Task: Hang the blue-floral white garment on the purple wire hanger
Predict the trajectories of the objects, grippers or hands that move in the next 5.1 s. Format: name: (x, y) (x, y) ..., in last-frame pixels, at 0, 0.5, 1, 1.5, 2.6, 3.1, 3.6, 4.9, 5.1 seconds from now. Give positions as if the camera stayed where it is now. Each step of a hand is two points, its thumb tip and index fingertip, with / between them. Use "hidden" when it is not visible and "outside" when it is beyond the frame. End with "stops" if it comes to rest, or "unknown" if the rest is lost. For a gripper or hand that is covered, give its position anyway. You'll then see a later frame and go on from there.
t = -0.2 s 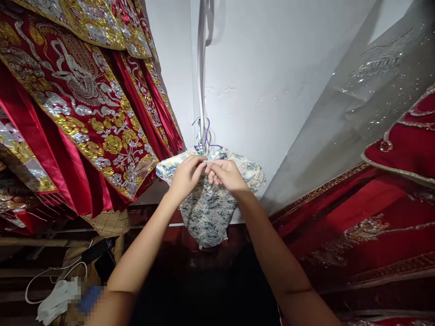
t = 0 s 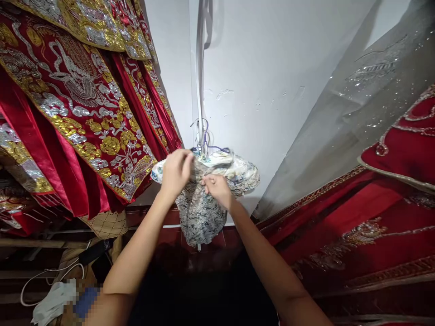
blue-floral white garment: (203, 201) (209, 195) (212, 230) (206, 219) (203, 206) (212, 205) (226, 200) (204, 195) (208, 197)
purple wire hanger: (207, 150) (207, 150) (207, 150) (207, 150) (214, 156) (207, 154) (221, 139) (188, 145) (196, 158)
left hand: (190, 156)/(191, 157) (180, 191)/(178, 196) (208, 194)/(212, 191) (184, 211)/(187, 213) (181, 167)/(185, 166) (174, 155)/(174, 157) (178, 148)/(183, 150) (183, 183)/(172, 181) (189, 194)/(185, 197)
right hand: (204, 178)/(203, 186) (207, 208)/(206, 218) (205, 208)/(200, 206) (207, 175)/(206, 165) (222, 183)/(221, 186) (249, 167)/(244, 169) (248, 150)/(230, 156) (245, 145)/(239, 151) (255, 161)/(247, 164)

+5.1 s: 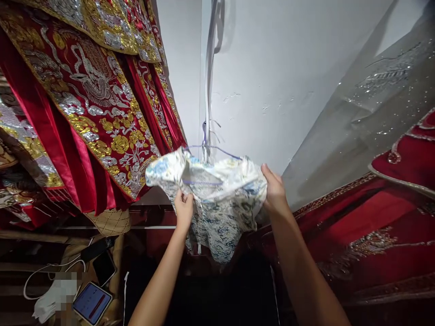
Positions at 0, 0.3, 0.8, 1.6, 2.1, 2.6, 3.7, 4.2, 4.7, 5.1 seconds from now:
blue-floral white garment: (212, 199) (205, 199) (193, 196) (205, 205) (200, 193) (206, 236) (194, 214) (211, 200) (219, 203) (216, 193)
purple wire hanger: (205, 158) (201, 157) (201, 157) (201, 157) (201, 157) (201, 157) (213, 161) (205, 150) (206, 151) (187, 146)
left hand: (193, 195)/(189, 197) (195, 219)/(198, 209) (203, 229)/(201, 221) (201, 173)/(203, 167) (155, 188)/(158, 190) (212, 199)/(214, 200) (174, 178)/(177, 176) (172, 161)/(174, 159) (175, 161)/(176, 157) (176, 156)/(177, 156)
right hand: (262, 164)/(252, 168) (249, 211)/(247, 210) (202, 223)/(203, 235) (205, 167)/(203, 176) (206, 207)/(203, 214) unknown

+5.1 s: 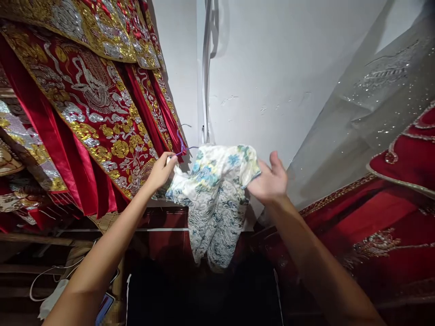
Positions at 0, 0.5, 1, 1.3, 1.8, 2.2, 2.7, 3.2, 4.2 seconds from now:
blue-floral white garment: (214, 195) (173, 266) (196, 202) (196, 207) (193, 205) (196, 205) (206, 200) (208, 210) (208, 247)
purple wire hanger: (185, 149) (185, 195) (217, 148) (196, 163) (201, 161) stops
left hand: (175, 159)/(176, 159) (206, 187)/(218, 197) (173, 192)/(179, 194) (175, 215)/(171, 208) (177, 225)/(175, 216) (177, 228)/(171, 220) (207, 233)/(208, 237) (206, 178)/(208, 171) (211, 211)/(215, 209)
right hand: (277, 151)/(242, 154) (199, 209)/(199, 184) (230, 177)/(240, 147) (217, 197)/(221, 168) (195, 226)/(194, 233) (199, 227)/(202, 238) (213, 186)/(211, 191) (210, 170)/(208, 176) unknown

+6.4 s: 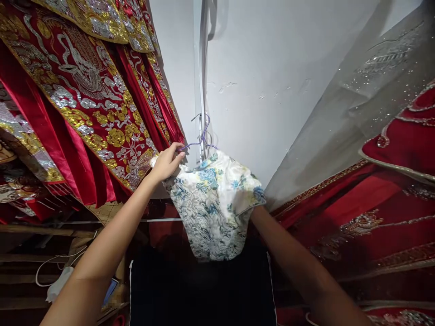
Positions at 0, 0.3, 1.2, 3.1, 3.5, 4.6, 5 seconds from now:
blue-floral white garment: (214, 204) (209, 198) (176, 226) (196, 202) (208, 190) (193, 186) (204, 193)
purple wire hanger: (200, 147) (202, 147) (182, 184) (196, 154) stops
left hand: (184, 154)/(184, 148) (169, 157)/(169, 154) (178, 183)/(177, 187) (188, 180)/(191, 172) (205, 221)/(207, 220) (148, 158)/(151, 162) (174, 191)/(174, 195)

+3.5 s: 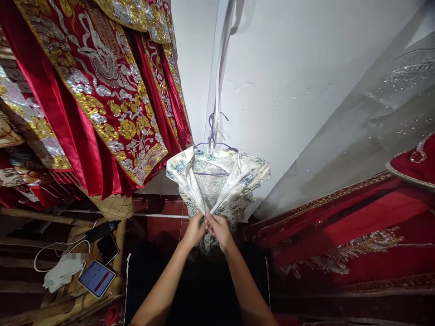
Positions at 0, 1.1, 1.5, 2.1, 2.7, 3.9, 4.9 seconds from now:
blue-floral white garment: (214, 190) (201, 186) (210, 193) (210, 219) (202, 209) (212, 203) (180, 251)
purple wire hanger: (211, 154) (211, 154) (211, 154) (211, 154) (211, 154) (209, 147) (207, 189)
left hand: (208, 222)/(211, 221) (157, 153)/(160, 157) (179, 189)/(179, 193) unknown

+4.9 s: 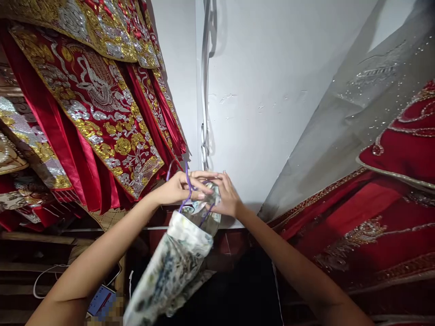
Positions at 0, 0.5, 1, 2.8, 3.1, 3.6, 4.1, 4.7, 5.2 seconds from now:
blue-floral white garment: (178, 258) (207, 199) (195, 193) (202, 190) (215, 199) (214, 232) (205, 227) (198, 209) (218, 198)
purple wire hanger: (190, 195) (207, 154) (201, 158) (201, 158) (201, 158) (201, 158) (201, 158) (220, 164) (210, 149)
left hand: (205, 197)/(213, 188) (180, 187)/(179, 183) (182, 200)/(185, 198) unknown
right hand: (206, 203)/(207, 176) (222, 175)/(233, 148) (203, 210)/(200, 218) (208, 201)/(208, 209) (214, 205)/(215, 215) (208, 217)/(207, 214) (211, 174)/(206, 174) (224, 191)/(220, 193) (254, 167)/(249, 168)

